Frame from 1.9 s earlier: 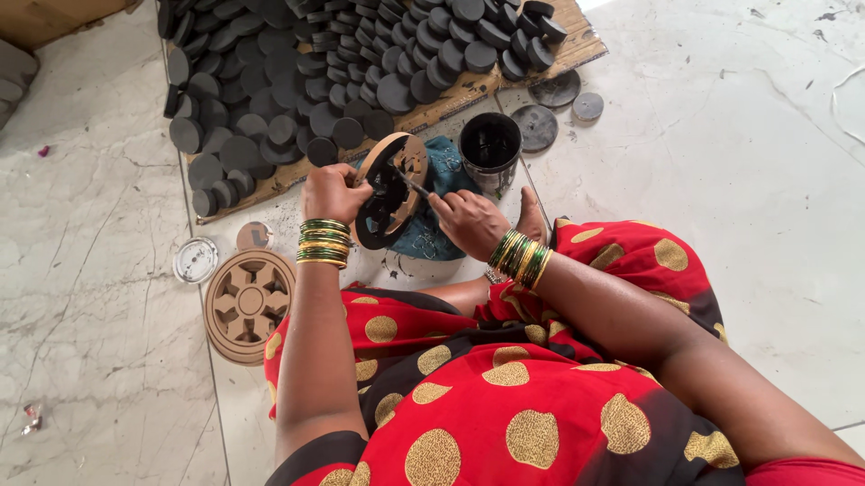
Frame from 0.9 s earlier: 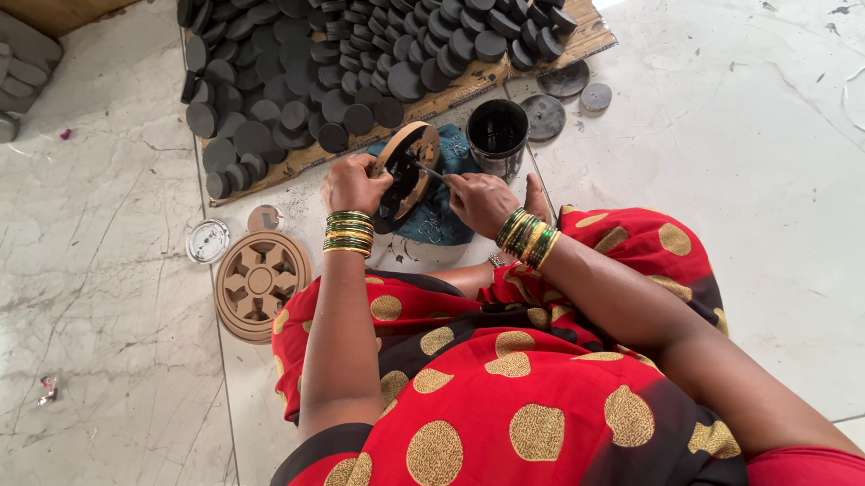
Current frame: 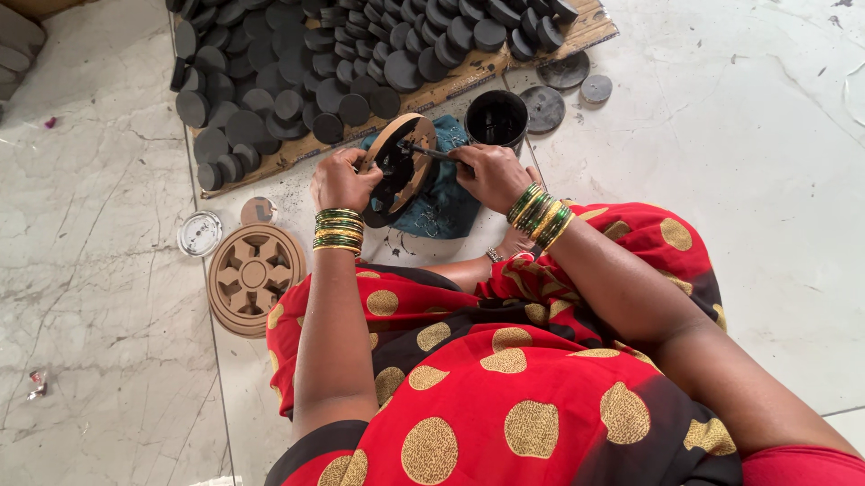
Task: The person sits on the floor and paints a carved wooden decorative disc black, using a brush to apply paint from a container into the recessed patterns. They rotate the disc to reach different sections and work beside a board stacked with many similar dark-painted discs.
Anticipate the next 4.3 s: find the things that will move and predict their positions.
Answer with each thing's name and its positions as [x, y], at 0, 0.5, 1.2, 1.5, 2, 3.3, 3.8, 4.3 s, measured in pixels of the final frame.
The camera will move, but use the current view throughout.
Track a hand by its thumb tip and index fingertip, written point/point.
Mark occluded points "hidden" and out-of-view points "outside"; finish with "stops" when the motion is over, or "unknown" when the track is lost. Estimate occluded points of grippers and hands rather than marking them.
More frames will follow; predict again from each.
black paintbrush: [441, 157] [438, 164] [441, 171] [431, 182] [428, 160] [436, 154] stops
right hand: [458, 169]/[449, 155] [458, 179]/[452, 165] [456, 186]/[452, 174] [451, 199]/[450, 190] [451, 188]/[449, 171] [451, 174]/[446, 158] [450, 180]/[448, 161] [454, 172]/[451, 152]

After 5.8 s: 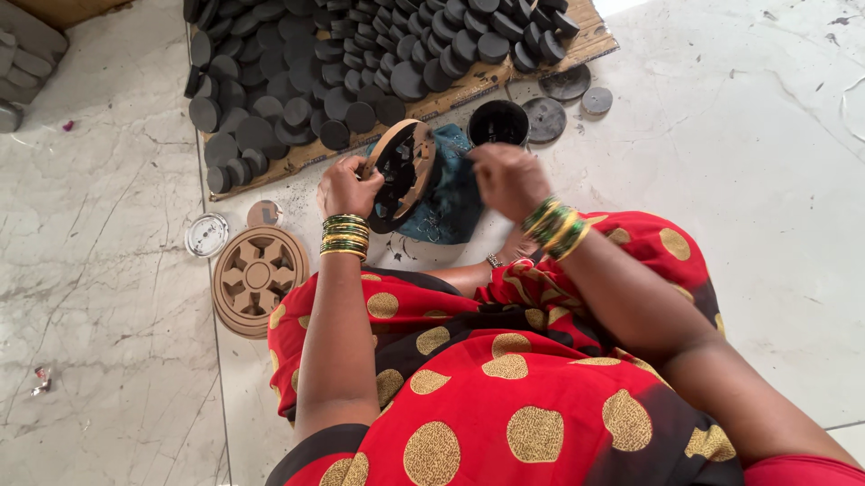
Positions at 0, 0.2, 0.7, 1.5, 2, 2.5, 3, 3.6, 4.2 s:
partly painted carved wooden disc: [399, 175] [396, 178] [401, 182] [408, 184] [405, 183] [405, 184] [401, 183] [406, 174] [418, 164]
black paintbrush: [469, 155] [520, 130] [512, 141] [550, 145] [549, 142] [538, 135] [533, 123] [532, 110] [521, 112]
left hand: [377, 172]/[366, 163] [373, 176]/[363, 168] [381, 182]/[373, 174] [390, 184]/[380, 174] [383, 182]/[376, 172] [383, 183]/[375, 174] [383, 182]/[374, 174] [388, 174]/[378, 169] [402, 166]/[395, 167]
right hand: [480, 166]/[474, 157] [529, 138]/[530, 130] [507, 145]/[506, 133] [557, 137]/[559, 143] [543, 143]/[554, 138] [542, 127]/[558, 126] [539, 114]/[545, 118] [534, 98]/[543, 99] [509, 107]/[513, 102]

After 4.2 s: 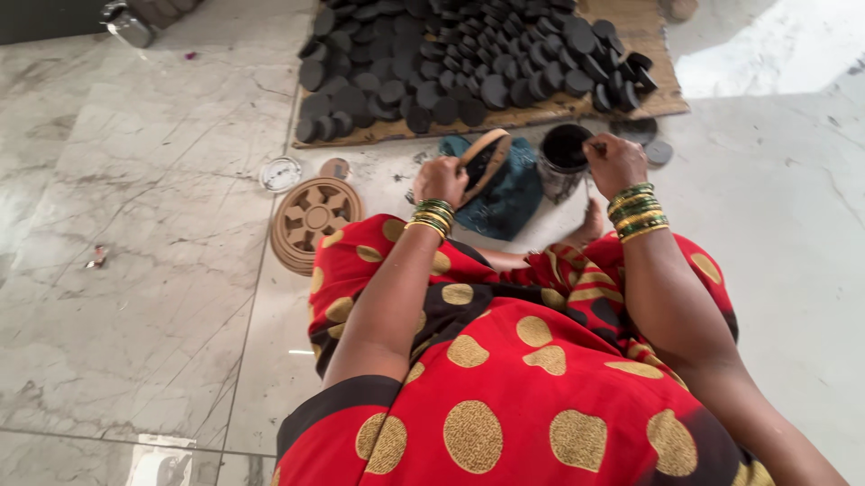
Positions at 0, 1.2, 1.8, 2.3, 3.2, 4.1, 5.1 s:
partly painted carved wooden disc: [480, 169] [475, 179] [472, 183] [468, 181] [462, 181] [464, 181] [472, 181]
black paintbrush: [588, 146] [613, 184] [621, 187] [556, 165] [505, 176] [508, 171] [508, 169]
left hand: [465, 166]/[458, 166] [460, 169]/[456, 157] [455, 169]/[453, 159] [446, 166]/[442, 156] [436, 160]/[433, 154] [439, 161]/[435, 154] [451, 162]/[445, 153]
right hand: [579, 138]/[583, 135] [639, 194]/[636, 191] [646, 207]/[647, 203] [574, 191]/[571, 185] [518, 205]/[522, 194] [522, 202]/[524, 181] [523, 190]/[526, 176]

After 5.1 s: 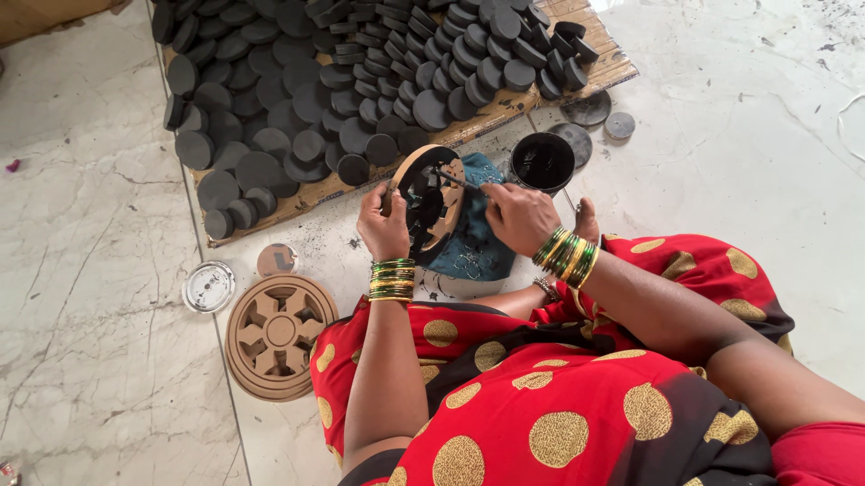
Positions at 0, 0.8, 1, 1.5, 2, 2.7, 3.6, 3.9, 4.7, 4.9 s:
black paintbrush: [466, 185] [483, 178] [462, 208] [470, 200] [461, 206] [452, 202] [466, 202] [452, 193] [457, 213] [447, 222]
left hand: [397, 192]/[386, 183] [396, 187]/[387, 179] [386, 190]/[378, 182] [373, 192]/[369, 186] [369, 194]/[365, 185] [375, 193]/[369, 185] [395, 190]/[387, 181] [387, 188]/[382, 180] stops
right hand: [491, 204]/[488, 187] [505, 205]/[505, 191] [493, 230]/[490, 214] [492, 222]/[489, 206] [489, 231]/[486, 214] [481, 231]/[475, 203] [486, 231]/[479, 204] [478, 220]/[474, 198] [478, 232]/[474, 214] [475, 244]/[472, 226]

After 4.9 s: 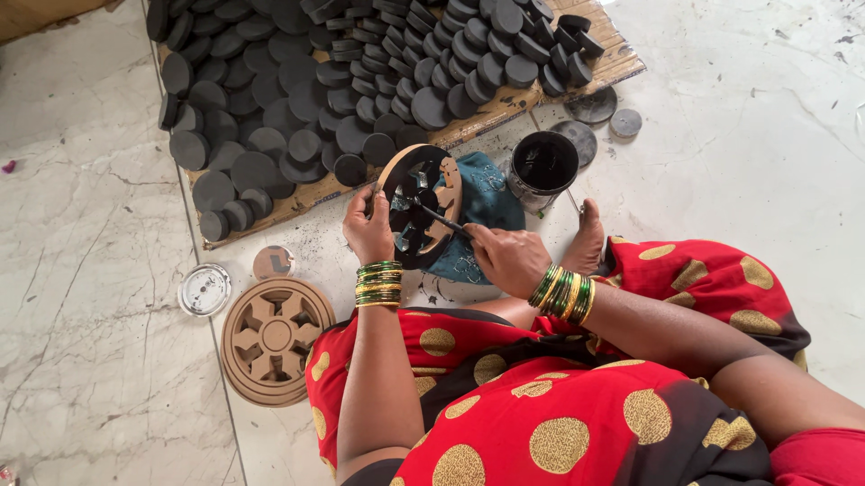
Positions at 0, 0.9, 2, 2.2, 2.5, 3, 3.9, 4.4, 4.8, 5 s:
black paintbrush: [447, 223] [455, 204] [470, 189] [479, 189] [477, 189] [480, 194] [460, 181] [479, 180] [463, 186] [451, 191]
left hand: [380, 189]/[375, 182] [381, 190]/[376, 183] [378, 190]/[375, 183] [380, 188]/[377, 180] [380, 188]/[377, 181] [383, 187]/[377, 181] [385, 190]/[379, 182] [390, 191]/[383, 181] [399, 192]/[389, 181] [404, 192]/[395, 181]
right hand: [476, 245]/[473, 227] [478, 231]/[474, 205] [492, 213]/[492, 197] [499, 209]/[500, 194] [495, 207]/[495, 194] [493, 203]/[494, 192] [485, 207]/[481, 189] [498, 195]/[493, 181] [483, 219]/[471, 193] [477, 223]/[464, 200]

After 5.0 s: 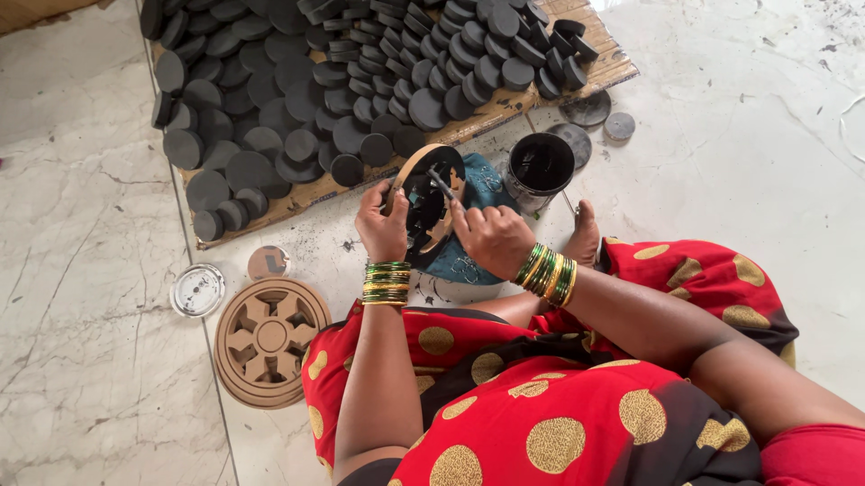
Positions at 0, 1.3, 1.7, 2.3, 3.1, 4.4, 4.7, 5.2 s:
partly painted carved wooden disc: [427, 204] [418, 204] [417, 204] [417, 204] [417, 203] [435, 188] [427, 197] [429, 197]
black paintbrush: [447, 192] [450, 186] [446, 179] [433, 194] [476, 178] [460, 196] [441, 217] [472, 181]
left hand: [400, 193]/[391, 182] [376, 185]/[378, 180] [337, 189]/[376, 177] [327, 189]/[379, 175] [336, 182]/[377, 174] [404, 204]/[392, 180] [394, 193]/[385, 183] [399, 195]/[388, 183]
right hand: [473, 223]/[460, 201] [473, 212]/[469, 193] [469, 212]/[463, 188] [475, 219]/[461, 196] [489, 194]/[485, 178] [486, 211]/[474, 205] [471, 230]/[460, 219] [494, 202]/[489, 185]

